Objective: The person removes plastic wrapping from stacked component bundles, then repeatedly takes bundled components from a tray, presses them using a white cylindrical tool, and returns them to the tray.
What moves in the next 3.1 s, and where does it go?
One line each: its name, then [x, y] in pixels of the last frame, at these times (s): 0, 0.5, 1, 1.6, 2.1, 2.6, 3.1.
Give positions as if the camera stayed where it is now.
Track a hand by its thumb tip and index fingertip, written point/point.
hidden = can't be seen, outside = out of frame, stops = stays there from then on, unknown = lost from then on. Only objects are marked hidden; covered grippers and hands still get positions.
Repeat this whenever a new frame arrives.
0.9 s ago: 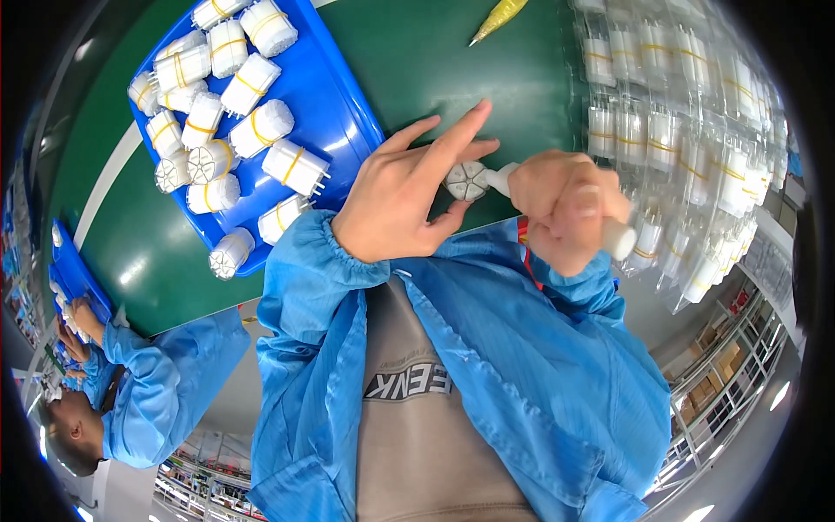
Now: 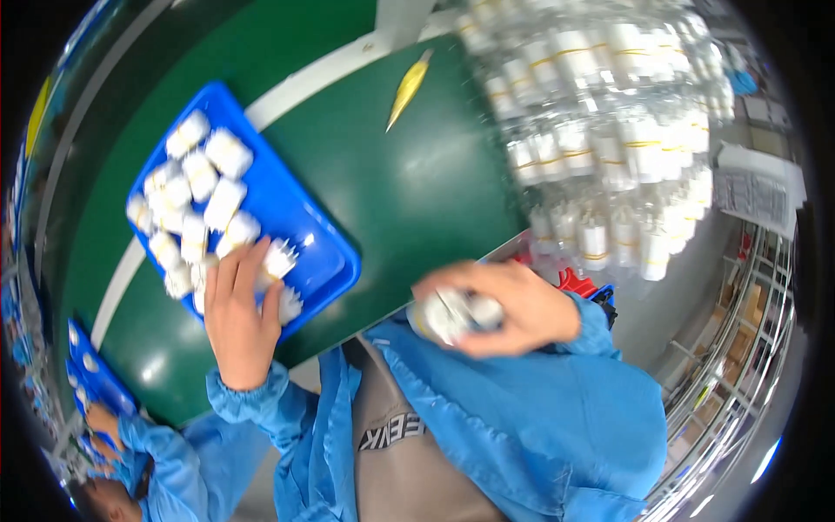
white cylindrical pressing tool: [485, 311] hidden hidden [517, 263] [506, 267] [490, 271] [493, 270]
white component bundle with yellow band: [275, 261] [416, 224] [406, 241] stops
left hand: [268, 288]/[266, 244] [411, 241]/[400, 198] [441, 253]/[401, 169] [421, 248]/[421, 180] [427, 246]/[405, 167] [411, 249]/[393, 171] [411, 269]/[389, 179]
right hand: [458, 346]/[432, 288] [636, 3]/outside [649, 410]/[645, 383] [457, 229]/[457, 249] [448, 227]/[459, 252] [434, 233]/[437, 250] [429, 232]/[447, 258]

